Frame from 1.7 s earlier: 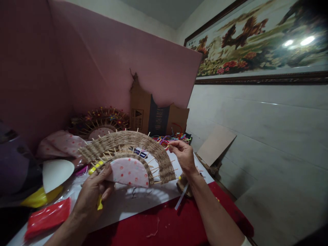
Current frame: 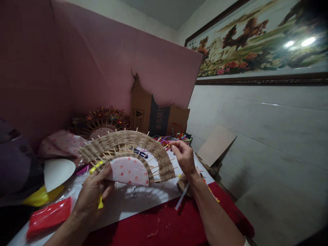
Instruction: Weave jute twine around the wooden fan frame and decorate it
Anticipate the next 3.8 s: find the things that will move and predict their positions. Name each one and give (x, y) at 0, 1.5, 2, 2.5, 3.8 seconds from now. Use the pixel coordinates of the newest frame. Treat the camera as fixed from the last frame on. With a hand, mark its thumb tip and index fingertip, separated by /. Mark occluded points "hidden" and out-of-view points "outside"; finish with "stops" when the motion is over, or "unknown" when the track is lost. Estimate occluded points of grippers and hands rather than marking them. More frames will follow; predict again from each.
woven jute fan with pink dotted center: (128, 156) (121, 155) hidden hidden (120, 157)
lump of yellow clay: (100, 202) (97, 201) (93, 201) hidden (93, 201)
small yellow clay ball: (171, 145) hidden hidden (95, 204) (132, 174)
left hand: (114, 163)/(110, 174) (105, 163)/(104, 173) unknown
right hand: (171, 145)/(169, 145) (121, 197)/(110, 198) (98, 212)/(95, 216) (96, 204)/(96, 208) (133, 172)/(138, 177)

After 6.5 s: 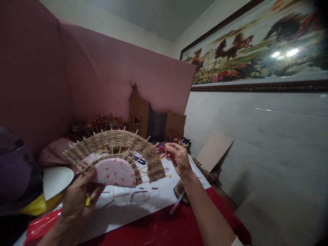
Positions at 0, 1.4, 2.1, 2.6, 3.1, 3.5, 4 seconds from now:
right hand: (166, 147)/(167, 147) (166, 146)/(168, 148) (164, 147)/(161, 149) stops

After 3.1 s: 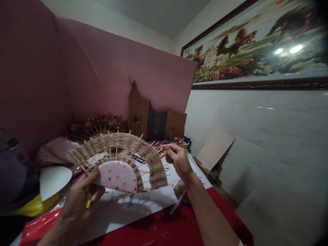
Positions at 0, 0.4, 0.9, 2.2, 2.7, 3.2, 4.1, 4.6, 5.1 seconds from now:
woven jute fan with pink dotted center: (119, 161) (119, 161) (119, 160) (123, 162) (123, 162) (125, 163) (127, 165) (131, 169) (133, 171)
small yellow clay ball: (162, 148) (162, 149) (163, 149) (164, 150) (164, 151) (164, 150) (172, 146) (169, 143) (161, 138)
left hand: (101, 168)/(96, 176) (101, 168)/(97, 175) (101, 168)/(97, 175) (104, 169)/(104, 175) (104, 170)/(102, 176) unknown
right hand: (165, 147)/(161, 148) (163, 149)/(161, 148) (166, 146)/(162, 149) (165, 151)/(164, 147) (164, 151)/(164, 150) (166, 150)/(165, 148) (172, 143)/(170, 145) (171, 141)/(172, 141) (159, 137)/(161, 138)

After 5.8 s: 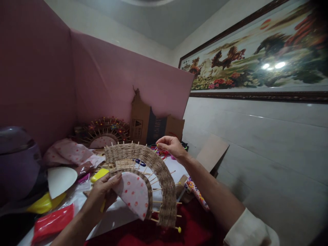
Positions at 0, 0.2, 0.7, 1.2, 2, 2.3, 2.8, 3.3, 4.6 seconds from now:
small yellow clay ball: (157, 145) (158, 146) (157, 146) (149, 145) stops
right hand: (157, 145)/(157, 144) (157, 144)/(158, 146) (156, 143)/(157, 146) (148, 144)/(149, 144) (149, 146)/(148, 146) (149, 146)/(148, 146) (149, 144)/(148, 145) (150, 145)/(147, 146) (150, 141)/(150, 144)

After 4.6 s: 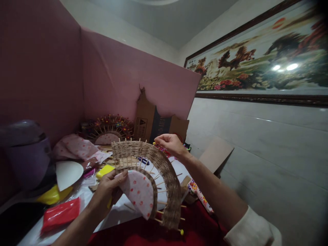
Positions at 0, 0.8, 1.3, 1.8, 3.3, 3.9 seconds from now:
woven jute fan with pink dotted center: (145, 172) (133, 162) (132, 162) (132, 163) (143, 170) (144, 171)
lump of yellow clay: (110, 203) (106, 198) (104, 195) (105, 198) (107, 203) (107, 205)
small yellow clay ball: (154, 143) (129, 138) (129, 139) (129, 139) (147, 139) hidden
small yellow clay ball: hidden hidden hidden (118, 189) (142, 128) (125, 130)
left hand: (130, 172)/(125, 174) (117, 167)/(116, 174) unknown
right hand: (155, 140)/(155, 142) (105, 209)/(103, 202) (106, 205)/(105, 208) (115, 195)/(116, 195) (141, 129)/(142, 128) (127, 134)/(124, 132)

